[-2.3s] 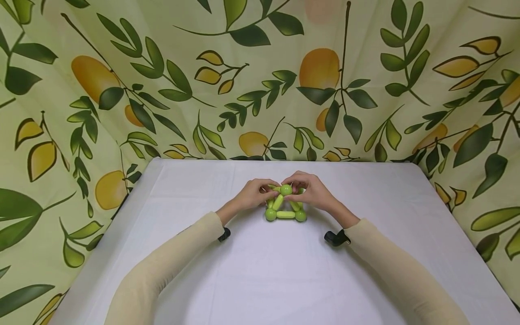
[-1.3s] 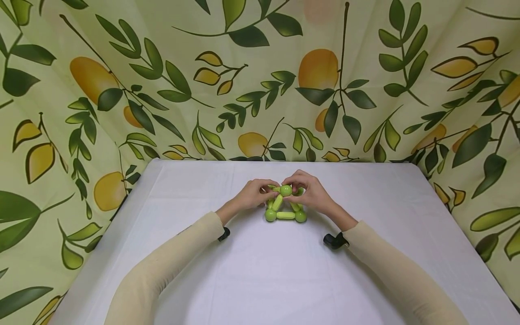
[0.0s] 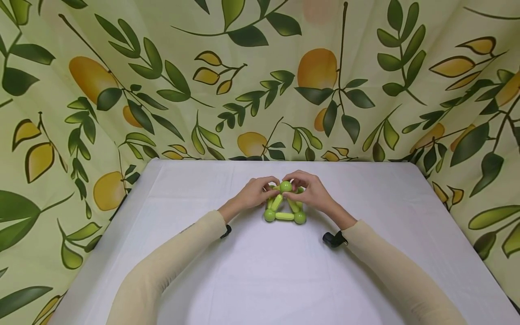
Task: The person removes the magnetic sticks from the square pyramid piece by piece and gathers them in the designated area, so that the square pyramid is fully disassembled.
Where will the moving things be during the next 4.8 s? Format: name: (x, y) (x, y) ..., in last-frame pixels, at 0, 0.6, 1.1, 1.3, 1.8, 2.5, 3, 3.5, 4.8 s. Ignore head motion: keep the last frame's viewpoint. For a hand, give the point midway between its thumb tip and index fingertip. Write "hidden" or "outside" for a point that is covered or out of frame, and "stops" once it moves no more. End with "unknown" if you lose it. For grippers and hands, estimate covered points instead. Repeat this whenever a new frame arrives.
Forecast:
green magnetic ball: (285, 187) (285, 186) (286, 184) (285, 183) (286, 184) (290, 177) (319, 180) (352, 186) (357, 182)
right hand: (286, 189) (287, 188) (287, 187) (287, 186) (287, 187) (290, 179) (321, 181) (354, 187) (351, 175)

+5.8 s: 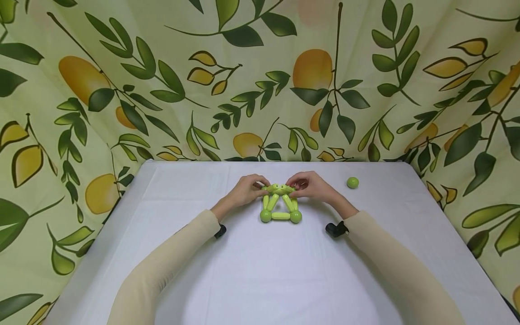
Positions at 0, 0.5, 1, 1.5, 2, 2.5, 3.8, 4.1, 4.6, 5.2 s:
lime green magnetic stick: (288, 189) (288, 188) (289, 185) (294, 184) (299, 183) (316, 180) (385, 185) stops
right hand: (292, 192) (290, 191) (291, 190) (295, 190) (298, 188) (318, 185) (392, 187) (393, 188) (377, 180) (309, 182)

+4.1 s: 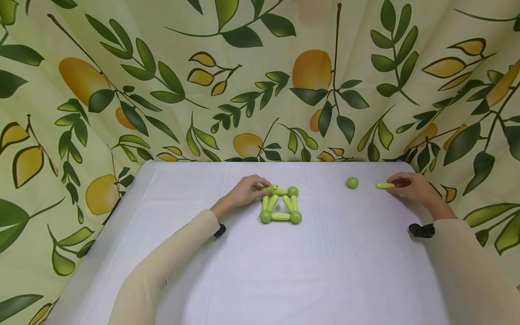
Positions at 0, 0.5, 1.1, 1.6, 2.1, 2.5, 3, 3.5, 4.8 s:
lime green magnetic stick: (272, 188) (272, 188) (272, 188) (272, 188) (273, 185) (274, 184) (312, 172) (374, 187) (389, 197)
right hand: (393, 187) (377, 179) (309, 182) (281, 186) (277, 186) (279, 182) (318, 173) (384, 190) (400, 191)

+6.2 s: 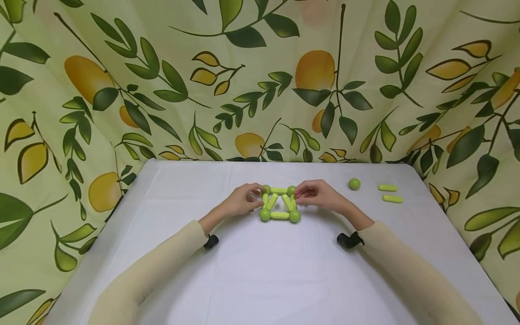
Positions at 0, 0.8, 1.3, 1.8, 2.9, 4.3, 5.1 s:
lime green magnetic stick: (288, 202) (286, 201) (287, 201) (288, 203) (292, 204) (318, 194) (399, 212)
left hand: (268, 199) (269, 206) stops
right hand: (299, 200) (290, 205) (289, 206) (291, 206) (294, 211) (323, 200) (408, 216)

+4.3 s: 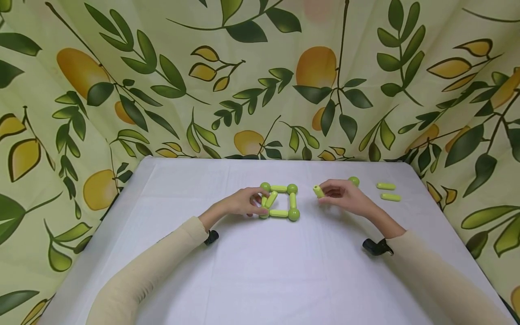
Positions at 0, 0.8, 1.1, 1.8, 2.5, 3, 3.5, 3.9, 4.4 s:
lime green magnetic stick: (318, 192) (399, 211) stops
right hand: (323, 199) (407, 214) (407, 214) (373, 194) (316, 190) (296, 193) (274, 197) stops

